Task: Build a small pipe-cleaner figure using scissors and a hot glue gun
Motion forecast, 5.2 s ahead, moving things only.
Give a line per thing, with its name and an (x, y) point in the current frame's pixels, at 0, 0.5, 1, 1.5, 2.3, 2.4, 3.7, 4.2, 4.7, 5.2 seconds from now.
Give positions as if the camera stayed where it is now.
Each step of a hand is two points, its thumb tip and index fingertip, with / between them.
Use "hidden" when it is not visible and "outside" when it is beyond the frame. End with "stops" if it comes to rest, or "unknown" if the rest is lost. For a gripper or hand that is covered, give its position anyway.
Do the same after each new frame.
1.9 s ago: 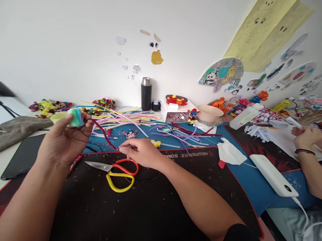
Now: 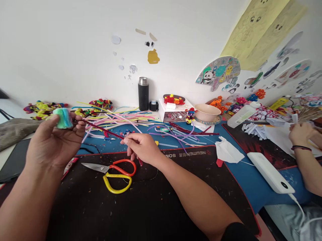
teal and green pipe-cleaner roll: (63, 118) (65, 118) (66, 118) (108, 135) hidden hidden (124, 155) stops
long dark red pipe cleaner: (114, 135) (118, 131) (114, 137) (131, 124) (127, 123) (125, 123) (133, 123) (141, 122) (145, 120) (139, 119)
left hand: (65, 113)/(67, 113) (66, 113)/(68, 113) (67, 112)/(68, 113) (114, 133)/(107, 135) (141, 148)/(132, 158) (141, 148)/(133, 158) (132, 145)/(125, 154) unknown
right hand: (124, 141)/(120, 146) (128, 133)/(122, 138) (124, 140)/(120, 145) (132, 129)/(129, 133) (129, 130)/(127, 135) (128, 131)/(126, 135) (132, 128)/(128, 130) (135, 125)/(132, 128) (142, 120)/(139, 124) (134, 126)/(129, 129)

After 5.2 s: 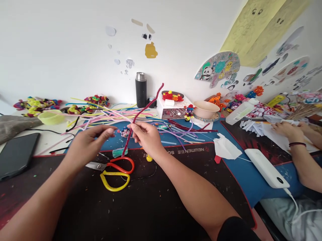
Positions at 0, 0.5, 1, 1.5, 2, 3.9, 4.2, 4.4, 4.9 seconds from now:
long dark red pipe cleaner: (137, 116) (131, 121) (144, 116) (138, 116) (113, 146) (83, 185) (83, 183) (83, 183) (85, 185)
left hand: (115, 127)/(113, 133) (131, 140)/(126, 148) (100, 128)/(89, 137) (103, 125)/(99, 137) (107, 128)/(114, 128) (124, 142)/(120, 154) (124, 141)/(119, 156) (125, 143)/(116, 159) (128, 151)/(121, 165)
right hand: (131, 124)/(127, 127) (123, 128)/(123, 135) (142, 115)/(139, 121) (133, 122)/(129, 126) (106, 152)/(114, 157) (123, 129)/(125, 135) (122, 128)/(124, 134) (124, 127)/(125, 135) (124, 130)/(127, 138)

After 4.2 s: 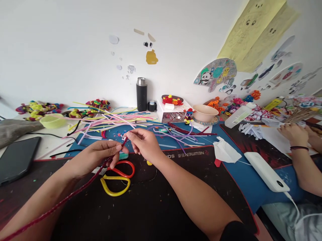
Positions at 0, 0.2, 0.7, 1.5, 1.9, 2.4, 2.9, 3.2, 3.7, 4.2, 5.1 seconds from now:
long dark red pipe cleaner: (85, 187) (85, 187) (86, 189) (73, 195) (72, 197) (73, 200) (92, 205) (97, 203) (96, 206) (79, 187) (79, 179)
yellow hot glue gun: (149, 162) (149, 162) (149, 162) (149, 162) (138, 155) (140, 152) (135, 156) (138, 153) (144, 146) (144, 148) (144, 131)
left hand: (125, 145)/(120, 159) (127, 147)/(117, 162) (129, 155)/(121, 168) (122, 143)/(116, 156) (124, 146)/(116, 159) (126, 151)/(122, 160) (140, 162)/(142, 164) (143, 161)/(144, 164) (139, 156)/(142, 164) (116, 140)/(121, 141) (113, 134)/(115, 137)
right hand: (123, 132)/(125, 138) (126, 131)/(127, 139) (126, 134)/(129, 142) (152, 144)/(157, 151) (143, 157)/(152, 153) (148, 151)/(154, 149) (146, 151)/(153, 149) (147, 147)/(155, 148) (147, 144)/(146, 148) (135, 150)/(134, 145) (134, 131)/(126, 144)

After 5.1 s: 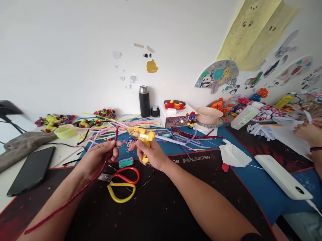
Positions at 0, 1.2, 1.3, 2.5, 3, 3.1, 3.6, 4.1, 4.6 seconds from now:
left hand: (117, 142)/(120, 144) (120, 144)/(121, 149) (120, 144)/(121, 149) (123, 145)/(124, 152) (121, 144)/(122, 150) stops
right hand: (136, 138)/(130, 151) (130, 145)/(135, 158) (130, 144)/(135, 157) (129, 145)/(137, 156) (130, 144)/(138, 156) (130, 144)/(138, 156) (131, 143)/(138, 155) (130, 144)/(137, 155) (127, 148)/(136, 157)

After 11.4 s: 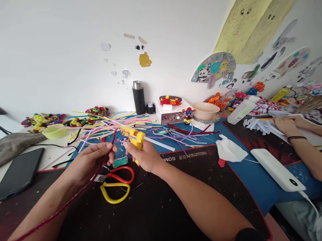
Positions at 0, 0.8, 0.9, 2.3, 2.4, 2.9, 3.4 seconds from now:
long dark red pipe cleaner: (80, 191) (66, 194) (66, 195) (72, 202) (72, 202) (75, 202) (71, 201)
yellow hot glue gun: (135, 139) (146, 150) (149, 151) (147, 175) stops
left hand: (114, 146)/(116, 151) (105, 140)/(109, 145) (105, 142)/(110, 146) (109, 150)/(116, 153) (110, 151)/(116, 155) (115, 153)/(114, 164) unknown
right hand: (122, 144)/(128, 153) (142, 141)/(136, 154) (148, 140)/(140, 154) (127, 151)/(131, 155) (121, 150)/(127, 153) (112, 151)/(118, 150) (111, 141)/(117, 144)

